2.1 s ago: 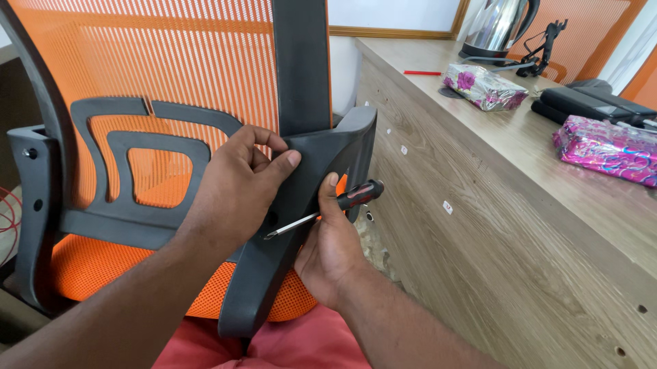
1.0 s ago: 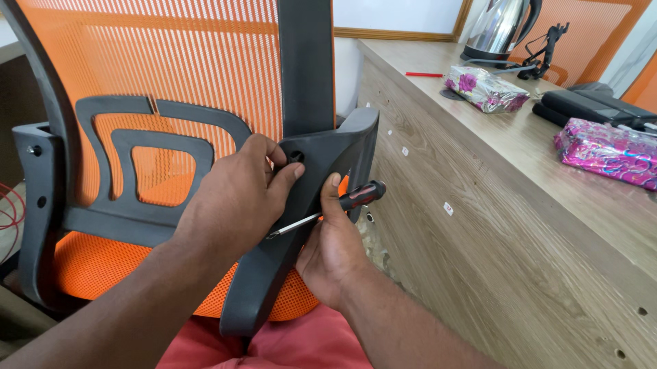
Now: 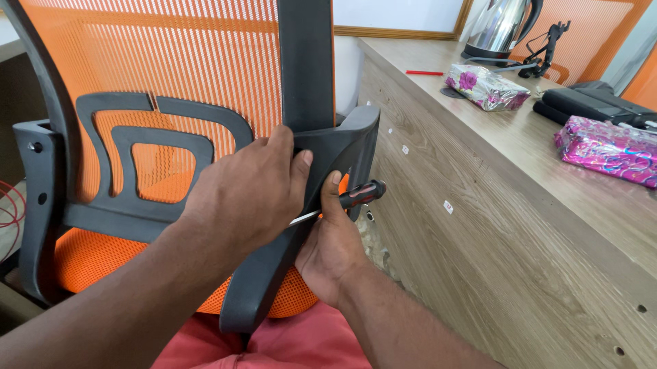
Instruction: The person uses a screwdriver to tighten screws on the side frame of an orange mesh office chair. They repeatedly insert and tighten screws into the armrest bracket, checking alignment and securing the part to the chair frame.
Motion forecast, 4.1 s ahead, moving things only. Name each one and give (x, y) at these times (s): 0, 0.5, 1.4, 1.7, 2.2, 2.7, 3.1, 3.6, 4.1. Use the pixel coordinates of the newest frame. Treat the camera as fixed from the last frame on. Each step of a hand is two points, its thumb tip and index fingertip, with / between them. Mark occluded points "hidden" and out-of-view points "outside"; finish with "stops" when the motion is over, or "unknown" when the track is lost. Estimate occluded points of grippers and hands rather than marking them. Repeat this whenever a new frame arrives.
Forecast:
dark grey chair armrest: (296, 217) (299, 208) (295, 204) (294, 202) (295, 203) (295, 202) (296, 206) stops
left hand: (300, 158)/(276, 164) (297, 164)/(270, 195) (305, 176)/(264, 183) (302, 172)/(271, 141) (294, 161)/(287, 148) (298, 158)/(286, 135) (295, 152)/(287, 138) (295, 161)/(295, 135) (292, 164)/(294, 148)
right hand: (337, 171)/(284, 182) (339, 171)/(285, 177) (339, 173)/(288, 182) (340, 172)/(290, 178) (355, 163)/(288, 165) (351, 163)/(289, 165) (352, 165)/(295, 171) (353, 167)/(301, 168) (352, 163)/(302, 165)

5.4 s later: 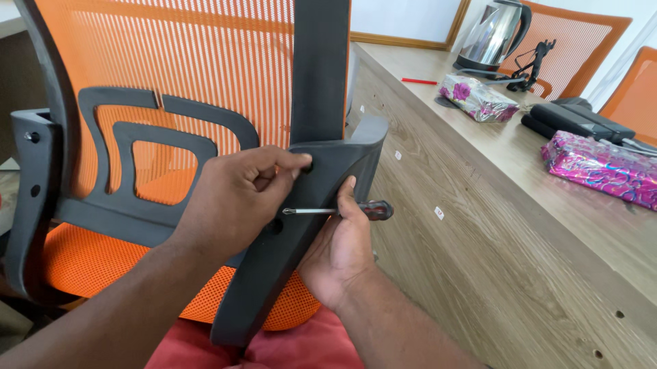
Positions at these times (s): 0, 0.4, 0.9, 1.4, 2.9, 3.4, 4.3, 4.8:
left hand: (291, 177)/(298, 168) (303, 166)/(298, 164) (306, 175)/(296, 161) (295, 171)/(282, 159) (303, 172)/(297, 173) (306, 161)/(278, 151) (303, 161)/(291, 144) (304, 162)/(288, 149)

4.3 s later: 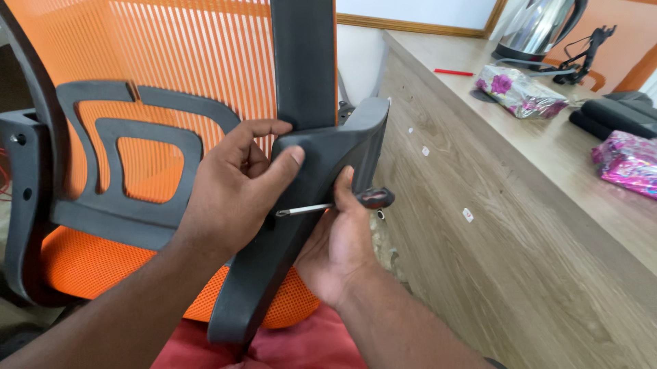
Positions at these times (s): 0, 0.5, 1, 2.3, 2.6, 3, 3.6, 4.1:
dark grey chair armrest: (291, 207) (292, 206) (294, 209) (295, 209) (292, 209) (290, 210) (292, 219) (290, 220)
left hand: (295, 157)/(286, 140) (296, 158)/(282, 144) (291, 166)/(290, 147) (284, 173)/(302, 148) (290, 172)/(290, 147) (296, 175)/(284, 156) (299, 166)/(308, 165) (297, 169)/(308, 164)

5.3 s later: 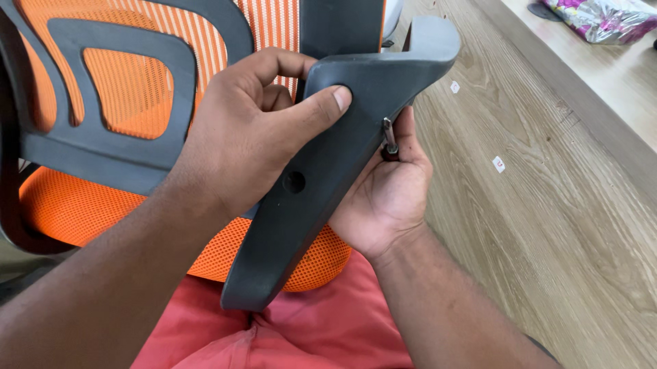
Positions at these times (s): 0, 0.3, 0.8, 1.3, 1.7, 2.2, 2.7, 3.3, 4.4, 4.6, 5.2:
red and black screwdriver: (391, 147) (386, 149) (388, 149) (387, 156) (389, 158) (392, 154) (499, 22) (276, 56) (205, 150) (211, 161) (208, 66)
dark grey chair armrest: (320, 168) (319, 168) (322, 162) (322, 164) (318, 158) (318, 160) (314, 151) (283, 218) (353, 104) (359, 101) (362, 96)
left hand: (338, 97)/(328, 85) (339, 105)/(320, 86) (345, 99)/(309, 83) (349, 103)/(299, 89) (364, 181)/(271, 179) (354, 188)/(295, 170) (349, 181)/(284, 160) (326, 177)/(284, 162) (322, 159)/(330, 127) (310, 156)/(314, 124) (297, 159)/(296, 129)
right hand: (409, 98)/(338, 82) (407, 104)/(335, 87) (407, 108)/(338, 92) (409, 112)/(345, 103) (401, 107)/(343, 106) (397, 111)/(341, 112) (473, 31)/(435, 90) (248, 107)/(256, 36) (245, 167)/(195, 114) (233, 170)/(204, 96) (197, 96)/outside

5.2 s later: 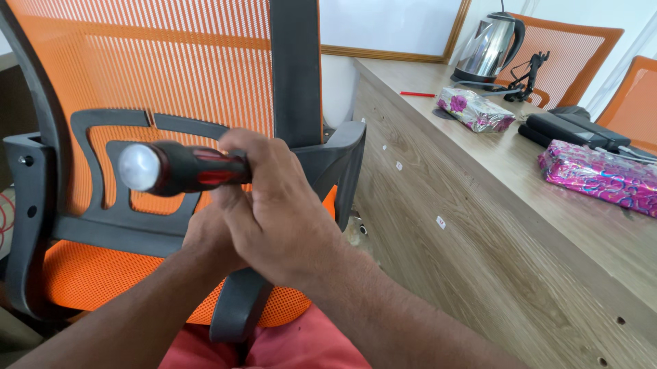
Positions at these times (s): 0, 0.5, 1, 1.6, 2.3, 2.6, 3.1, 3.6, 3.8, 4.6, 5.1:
red and black screwdriver: (224, 168) (220, 180) (209, 186) (230, 229) (284, 133) (267, 127) (188, 226) (196, 230) (198, 222) (265, 172) (316, 171)
dark grey chair armrest: (318, 172) (318, 167) (319, 170) (320, 169) (263, 263) (263, 264) (313, 172) (311, 172) (275, 206) (270, 208) (282, 206)
left hand: (274, 220)/(272, 198) (278, 225)/(274, 205) (278, 224)/(272, 185) (278, 228)/(264, 205) (286, 223)/(271, 215) (280, 224)/(264, 225) (286, 220)/(285, 212) (279, 227)/(279, 214) (281, 228)/(279, 216) (307, 231)/(274, 214) (307, 229)/(263, 234)
right hand: (218, 182)/(215, 138) (234, 201)/(227, 158) (229, 202)/(214, 148) (241, 191)/(241, 175) (249, 167)/(258, 190) (262, 171)/(247, 171) (249, 200)/(238, 188) (250, 210)/(239, 194) (249, 207)/(243, 192) (273, 178)/(282, 164) (289, 174)/(344, 164)

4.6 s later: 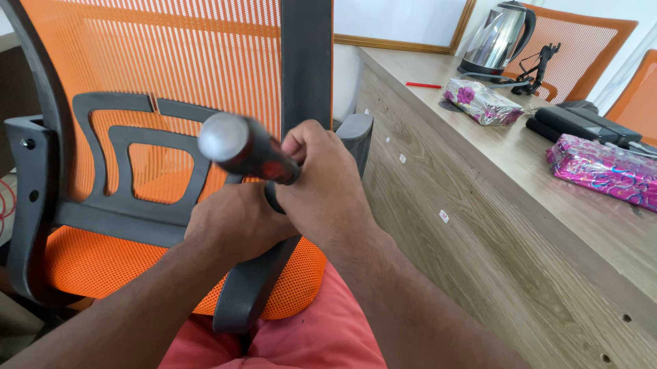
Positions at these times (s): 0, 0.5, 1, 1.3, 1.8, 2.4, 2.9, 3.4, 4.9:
red and black screwdriver: (271, 162) (324, 162) (358, 176) (354, 176) (352, 180) (347, 187) (348, 186) (352, 191) (354, 189)
dark grey chair armrest: (276, 200) (288, 198) (289, 201) (286, 217) (286, 208) (285, 205) (288, 205) stops
left hand: (313, 223)/(279, 206) (314, 221)/(268, 226) (313, 222)/(265, 228) (306, 196)/(260, 201) (290, 174)/(289, 162) (291, 170)/(291, 164) (285, 164)/(282, 168) (291, 166)/(288, 171) (296, 160)/(293, 159)
right hand: (279, 168)/(289, 154) (296, 164)/(353, 155) (300, 170)/(308, 192) (311, 166)/(311, 192) (317, 172)/(306, 194) (312, 187)/(311, 204) (321, 180)/(322, 199) (333, 179)/(345, 209) (335, 176)/(328, 200)

